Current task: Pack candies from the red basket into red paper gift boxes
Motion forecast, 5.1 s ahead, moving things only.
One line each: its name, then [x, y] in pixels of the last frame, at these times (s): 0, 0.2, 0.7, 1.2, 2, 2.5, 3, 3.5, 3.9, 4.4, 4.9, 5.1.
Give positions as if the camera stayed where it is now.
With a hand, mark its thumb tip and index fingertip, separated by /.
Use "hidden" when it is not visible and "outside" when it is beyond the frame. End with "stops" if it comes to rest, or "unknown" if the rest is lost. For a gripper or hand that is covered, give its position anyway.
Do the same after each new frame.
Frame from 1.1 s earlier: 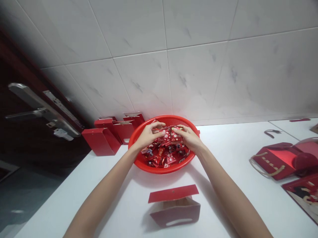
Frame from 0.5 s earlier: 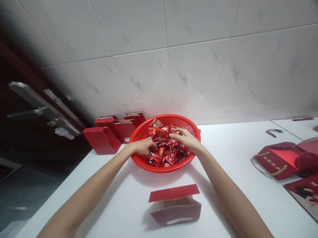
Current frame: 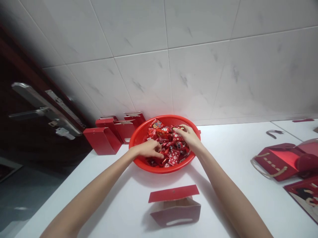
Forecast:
red paper gift box: [175, 206] [175, 206] [175, 206] [175, 206] [175, 206] [175, 206] [175, 206] [175, 206] [175, 206] [179, 200] [187, 212] [177, 194]
handful of red wrapped candies: [178, 131] [178, 131] [174, 132] [175, 131] [180, 128] [177, 130] [176, 127] [174, 136] [190, 136] [197, 168] [201, 164] [197, 166]
left hand: [163, 159]/[157, 156] [164, 151]/[160, 145] [168, 144]/[167, 136] [170, 134]/[169, 128] [159, 144]/[159, 147] [163, 134]/[164, 134] [164, 133]/[163, 128] [158, 146]/[154, 125] [155, 185]/[159, 180] [167, 188]/[177, 194] [177, 200]/[179, 190] [170, 202]/[180, 186]
right hand: [173, 128]/[173, 129] [173, 128]/[173, 129] [169, 133]/[169, 132] [171, 130]/[172, 131] [175, 125]/[175, 126] [172, 128]/[172, 128] [172, 128]/[173, 126] [172, 139]/[178, 130] [183, 142]/[190, 131] [195, 184]/[196, 159] [199, 178]/[200, 157] [191, 182]/[192, 160]

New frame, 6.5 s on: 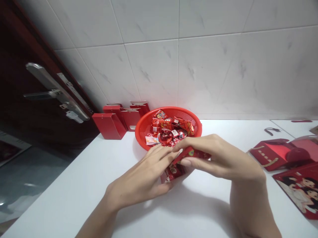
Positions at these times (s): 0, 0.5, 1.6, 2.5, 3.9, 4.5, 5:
red paper gift box: [175, 175] [173, 174] [174, 170] [170, 166] [170, 167] [173, 168] [209, 155]
handful of red wrapped candies: [183, 161] [175, 168] [172, 171] hidden hidden hidden hidden
left hand: [177, 178]/[186, 166] [173, 178]/[180, 166] [170, 177]/[182, 153] [162, 157]/[166, 147] [164, 155]/[163, 161] [165, 150]/[162, 156] [178, 149]/[179, 147]
right hand: [182, 164]/[174, 162] [181, 164]/[184, 169] [187, 153]/[189, 161] [184, 152]/[189, 157] [182, 153]/[184, 157] [182, 149]/[184, 154] [225, 136]/[222, 142]

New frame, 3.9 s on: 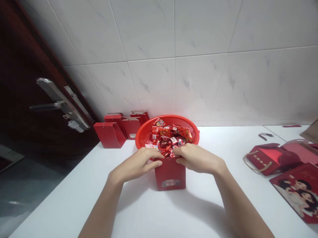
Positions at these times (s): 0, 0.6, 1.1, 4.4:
red paper gift box: [170, 173] [173, 174] [204, 159] [282, 183]
red paper gift box: [110, 135] [110, 135] [110, 135] [130, 190]
left hand: [164, 161]/[163, 167] [165, 156]/[162, 163] [177, 155]/[178, 153] [125, 155]/[122, 157]
right hand: [181, 159]/[183, 162] [181, 155]/[183, 160] [218, 141]/[217, 147] [172, 235]/[173, 192]

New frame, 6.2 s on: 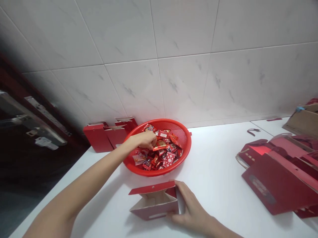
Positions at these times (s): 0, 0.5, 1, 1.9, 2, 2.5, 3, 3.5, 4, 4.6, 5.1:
red plastic basket: [156, 147] [156, 147] [156, 147] [156, 147] [156, 147] [156, 147] [156, 147] [156, 147] [159, 153] [168, 154] [217, 126]
left hand: [150, 149]/[150, 150] [178, 151]/[180, 145] [152, 153]/[152, 151] [153, 156]/[164, 136] [151, 155]/[161, 137] [153, 157]/[158, 146] [153, 131]/[156, 130] [152, 148]/[159, 141] [155, 135]/[156, 131] [165, 139]/[167, 134] [123, 193]/[135, 187]
right hand: [173, 218]/[167, 183] [168, 224]/[168, 181] [172, 224]/[167, 182] [170, 222]/[167, 182] [170, 223]/[167, 182] [171, 223]/[167, 182] [172, 224]/[167, 183] [172, 223]/[167, 183] [171, 225]/[168, 181] [195, 153]/[195, 157] [250, 127]/[259, 122]

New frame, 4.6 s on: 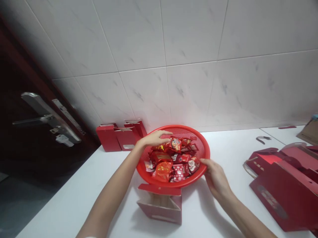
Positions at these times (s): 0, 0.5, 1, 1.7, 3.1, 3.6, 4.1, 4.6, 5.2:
red plastic basket: [173, 157] [223, 132] [195, 140] [165, 149] stops
left hand: [170, 141]/[173, 137] [133, 188]/[142, 185] [161, 193]/[170, 191] [165, 165]/[159, 158] [160, 160]/[165, 157] [156, 164]/[166, 158] [157, 156]/[163, 151] [161, 155]/[161, 157] [172, 134]/[171, 132]
right hand: [200, 158]/[200, 162] [258, 134]/[267, 130] unknown

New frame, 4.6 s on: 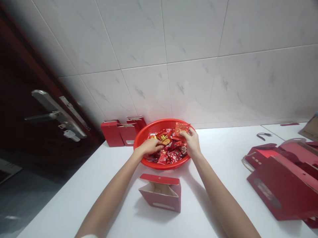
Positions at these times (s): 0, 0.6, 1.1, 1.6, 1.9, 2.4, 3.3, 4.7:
handful of red and orange wrapped candies: [181, 130] [179, 133] [179, 132] [180, 132] [177, 133] [176, 132] [179, 131] [175, 148]
left hand: [162, 149]/[161, 151] [171, 129]/[171, 127] [163, 151]/[165, 151] [168, 139]/[166, 139] [171, 132]/[168, 130] [171, 130]/[170, 131] [173, 157]/[176, 155] [157, 180]/[163, 176]
right hand: [180, 132]/[181, 128] [176, 129]/[178, 129] [175, 131]/[179, 128] [176, 131]/[178, 128] [174, 133]/[176, 130] [170, 134]/[175, 130] [173, 133]/[177, 128] [177, 159]/[169, 139]

